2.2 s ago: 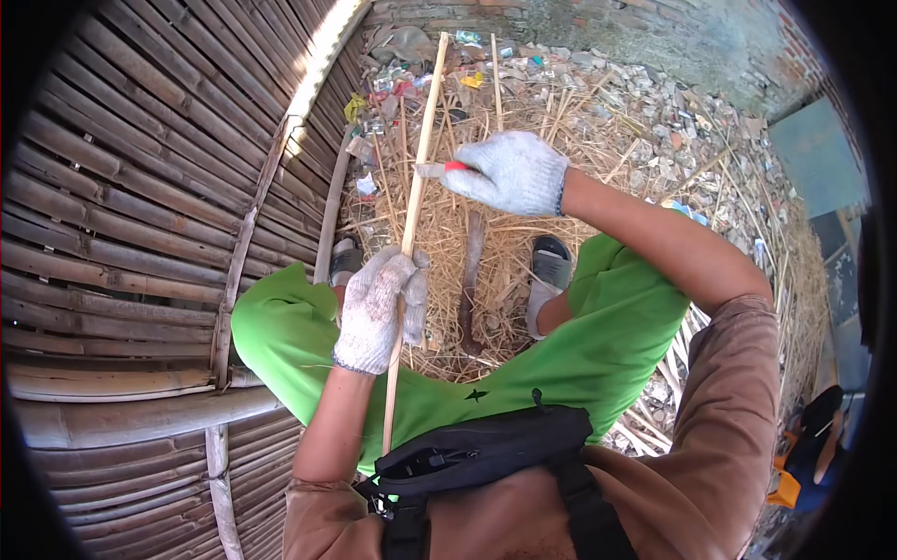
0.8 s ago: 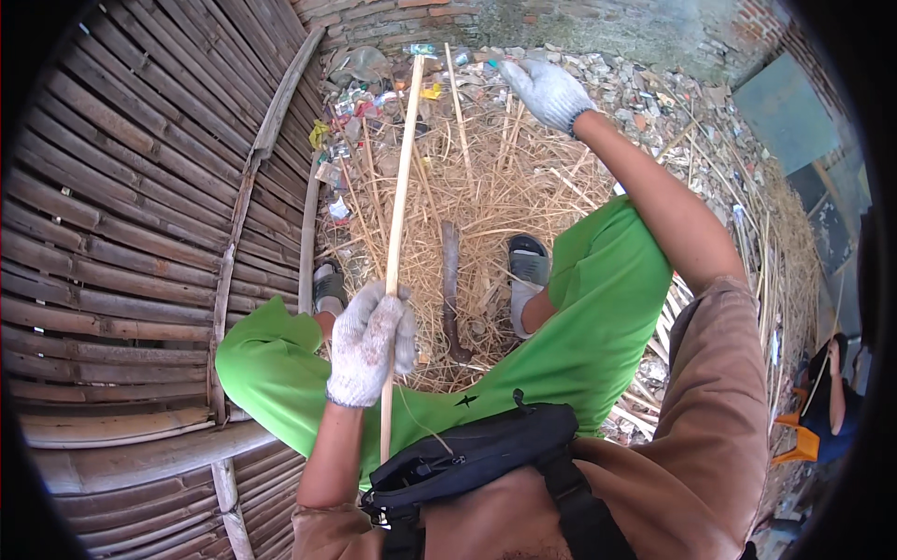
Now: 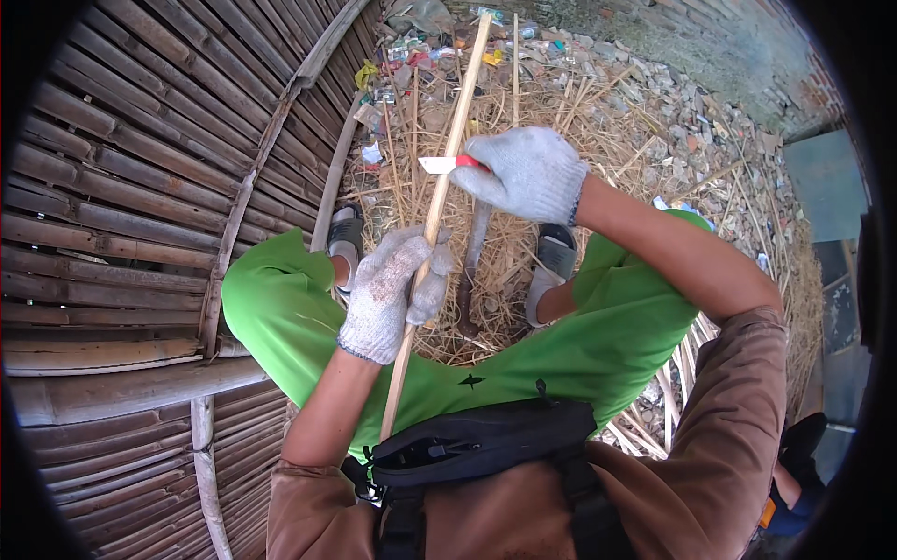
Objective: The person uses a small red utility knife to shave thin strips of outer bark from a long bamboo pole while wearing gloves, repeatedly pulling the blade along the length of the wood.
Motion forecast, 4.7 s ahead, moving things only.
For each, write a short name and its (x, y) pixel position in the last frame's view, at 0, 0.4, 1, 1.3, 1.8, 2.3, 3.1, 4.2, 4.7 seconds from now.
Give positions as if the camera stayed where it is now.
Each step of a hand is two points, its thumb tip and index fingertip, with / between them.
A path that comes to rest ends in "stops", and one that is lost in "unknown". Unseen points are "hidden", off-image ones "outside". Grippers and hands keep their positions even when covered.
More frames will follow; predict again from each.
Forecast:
long pale bamboo strip: (433, 224) (433, 230) (421, 222) (438, 231) (425, 228) (434, 243) (429, 247) (429, 253) (441, 263)
small red utility knife: (464, 161) (455, 213) (457, 170) (488, 133) (449, 197) (451, 227) (448, 231) (453, 230) (503, 126)
left hand: (422, 244)/(441, 237) (424, 244)/(439, 235) (412, 241)/(429, 235) (427, 258)/(444, 254) (428, 250)/(433, 251) (432, 260)/(429, 251) (433, 260)/(420, 254) (437, 267)/(421, 260) (441, 287)/(425, 276)
right hand: (456, 181)/(486, 171) (456, 232)/(473, 213) (451, 193)/(477, 176) (481, 139)/(505, 140) (443, 215)/(476, 202) (445, 246)/(472, 231) (446, 251)/(467, 236) (449, 241)/(472, 229) (486, 143)/(511, 143)

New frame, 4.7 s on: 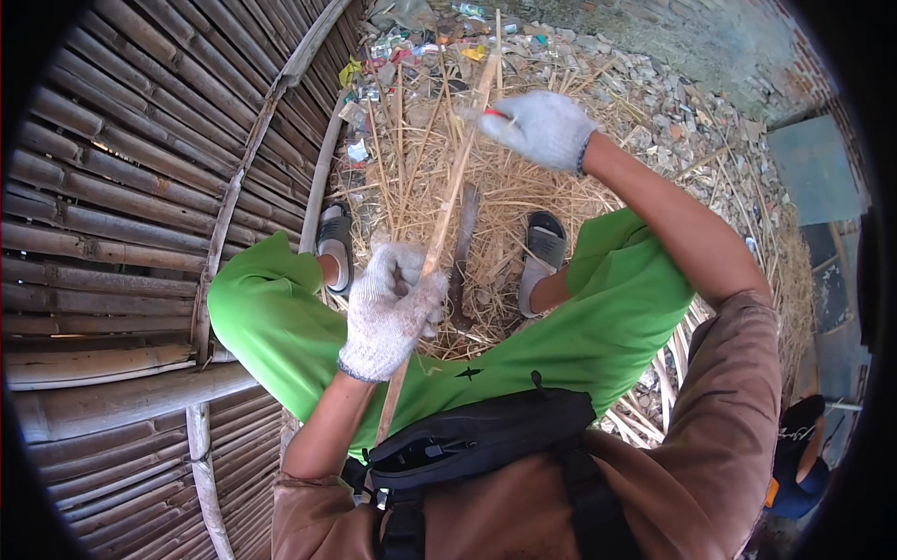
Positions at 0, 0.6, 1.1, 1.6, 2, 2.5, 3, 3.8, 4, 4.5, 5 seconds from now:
long pale bamboo strip: (436, 252) (437, 248) (433, 243) (442, 256) (400, 264) (418, 218) (437, 214) (450, 226) (451, 232) (432, 232) (428, 229)
small red utility knife: (492, 115) (482, 132) (471, 153) (531, 83) (655, 67) (466, 157) (468, 170) (503, 115) (527, 89) (512, 90) (458, 191)
left hand: (438, 277)/(420, 267) (434, 272)/(428, 259) (431, 265)/(426, 265) (435, 285)/(432, 279) (404, 289)/(400, 293) (410, 233)/(413, 239) (431, 228)/(434, 233) (442, 256)/(440, 255) (438, 275)/(436, 271) (415, 273)/(418, 273) (419, 265)/(420, 267)
right hand: (476, 132)/(499, 132) (473, 139)/(496, 142) (462, 168)/(488, 167) (522, 90)/(538, 92) (636, 59)/(647, 75) (468, 160)/(489, 154) (464, 191)/(494, 185) (495, 135)/(519, 134) (519, 98)/(537, 100) (512, 91)/(527, 100) (457, 207)/(482, 196)

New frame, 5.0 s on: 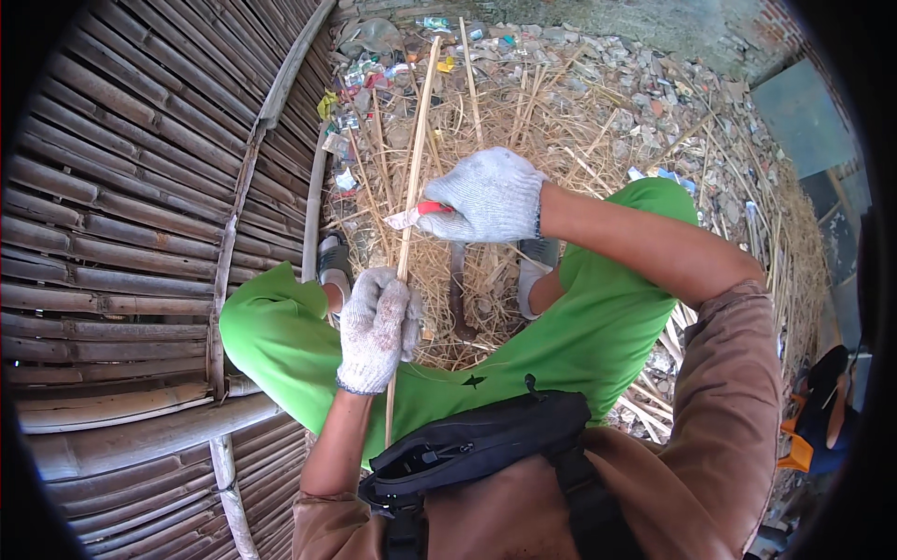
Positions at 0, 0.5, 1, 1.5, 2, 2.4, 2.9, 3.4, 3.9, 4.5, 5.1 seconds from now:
long pale bamboo strip: (405, 249) (427, 256) (405, 257) (417, 255) (406, 246) (410, 252) (404, 256) (415, 256) (418, 262) (413, 268) (411, 268)
small red utility knife: (429, 209) (531, 49) (442, 165) (445, 149) (533, 37) (447, 141) (510, 47) (443, 159) (529, 43) (452, 147) (467, 116)
left hand: (400, 285)/(403, 286) (408, 316)/(410, 309) (393, 290)/(405, 286) (406, 296)/(417, 296) (395, 301)/(405, 299) (402, 303)/(408, 302) (398, 304)/(413, 298) (413, 287)/(425, 284) (416, 306)/(425, 305) stops
right hand: (428, 225)/(454, 210) (517, 57)/(534, 61) (438, 181)/(466, 172) (436, 165)/(471, 160) (523, 43)/(533, 48) (438, 154)/(464, 146) (500, 56)/(512, 64) (437, 173)/(464, 165) (510, 50)/(524, 53) (445, 169)/(470, 160) (459, 122)/(474, 116)

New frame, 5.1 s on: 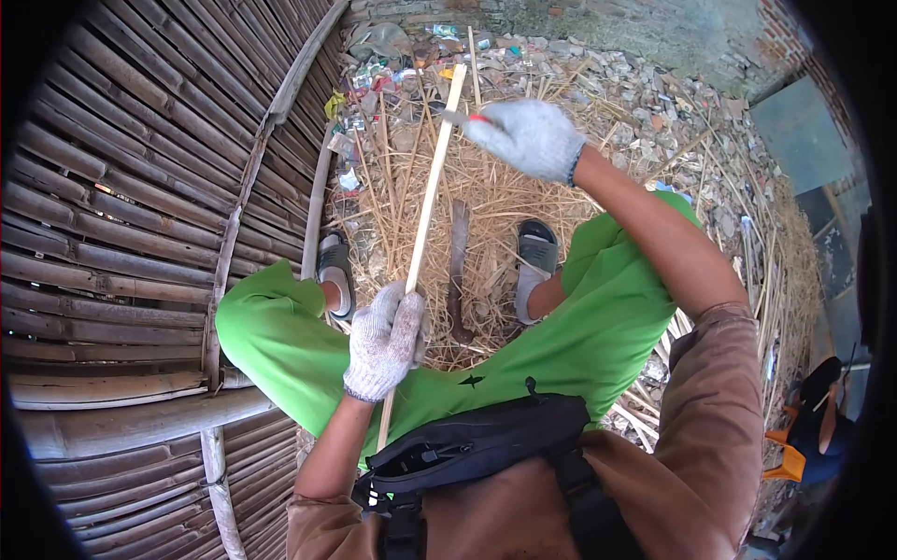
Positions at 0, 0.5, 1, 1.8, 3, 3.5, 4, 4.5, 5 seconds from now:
long pale bamboo strip: (416, 263) (413, 266) (424, 280) (407, 285) (406, 285) (406, 284) (411, 295) (405, 292) (401, 283)
small red utility knife: (476, 119) (450, 178) (517, 74) (450, 166) (453, 167) (452, 165) (521, 55) (444, 191) (460, 136)
left hand: (417, 297)/(422, 298) (415, 292)/(418, 292) (425, 310)/(429, 311) (411, 303)/(417, 305) (409, 309)/(419, 314) (411, 306)/(414, 315) (412, 322)/(413, 322) (409, 312)/(406, 315) (404, 313)/(411, 315)
right hand: (469, 124)/(482, 120) (445, 198)/(473, 183) (507, 79)/(523, 88) (444, 174)/(474, 175) (442, 174)/(481, 175) (440, 177)/(477, 178) (496, 70)/(530, 86) (435, 205)/(467, 199) (450, 142)/(476, 151)

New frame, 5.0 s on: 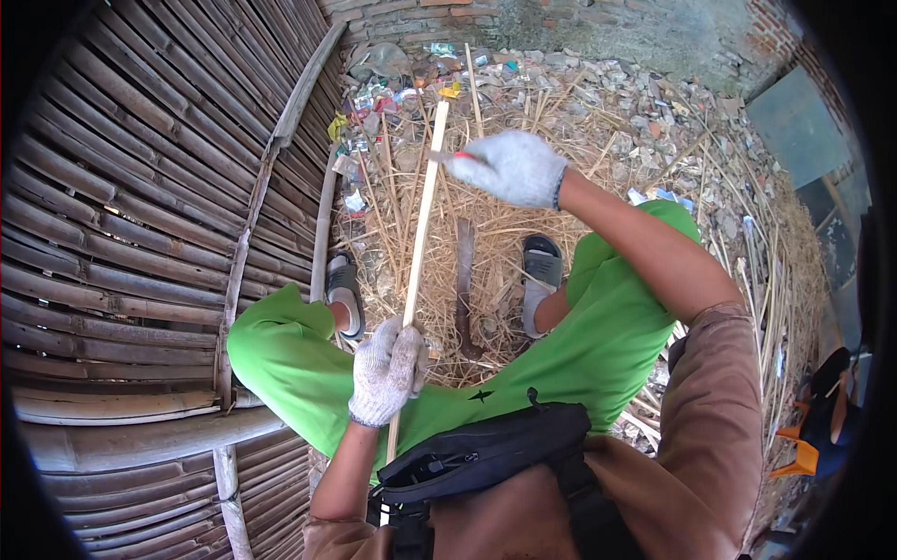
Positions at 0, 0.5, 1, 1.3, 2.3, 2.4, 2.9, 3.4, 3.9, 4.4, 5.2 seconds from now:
long pale bamboo strip: (411, 302) (418, 302) (384, 205) (402, 210) (357, 212) (362, 213) (355, 216) (349, 214) (346, 212) (360, 221) (383, 223)
small red utility knife: (462, 157) (492, 78) (442, 41) (469, 57) (386, 148) (384, 155) (371, 190) (369, 182) (364, 179) (422, 76) (452, 36)
left hand: (414, 332)/(421, 334) (409, 341)/(420, 344) (390, 179)/(410, 194) (395, 210)/(410, 215) (360, 215)/(375, 217) (363, 216)/(379, 220) (352, 217)/(375, 229) (349, 218)/(370, 230) (344, 216)/(367, 229) (359, 235)/(378, 250) (375, 248)/(393, 265)
right hand: (453, 164)/(479, 171) (477, 92)/(500, 106) (401, 17)/(406, 42) (437, 34)/(448, 57) (380, 162)/(398, 157) (380, 171)/(396, 163) (371, 203)/(387, 185) (368, 201)/(384, 182) (362, 195)/(379, 171) (416, 83)/(440, 95) (433, 40)/(471, 55)

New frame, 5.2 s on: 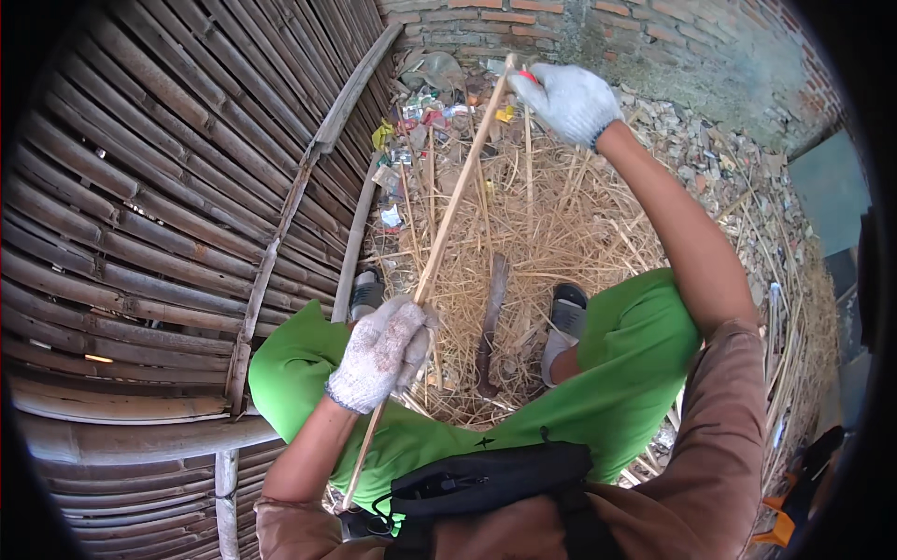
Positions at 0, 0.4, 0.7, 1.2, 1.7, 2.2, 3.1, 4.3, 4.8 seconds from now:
long pale bamboo strip: (428, 280) (426, 281) (399, 281) (391, 279) (393, 292) (390, 284) (446, 294) (388, 285) (406, 295)
small red utility knife: (527, 76) (542, 65) (548, 93) (417, 228) (451, 144) (429, 203) (580, 76) (421, 234) (437, 248)
left hand: (416, 308)/(432, 325) (410, 318)/(426, 336) (391, 297)/(410, 302) (384, 284)/(410, 292) (381, 303)/(408, 318) (383, 299)/(403, 315) (414, 346)/(426, 359) (393, 296)/(411, 299) (405, 302)/(420, 299)
right hand: (508, 79)/(542, 99) (533, 65)/(558, 87) (533, 95)/(547, 101) (413, 250)/(440, 230) (433, 171)/(464, 169) (424, 216)/(461, 202) (562, 75)/(578, 87) (421, 227)/(456, 218) (429, 268)/(454, 250)

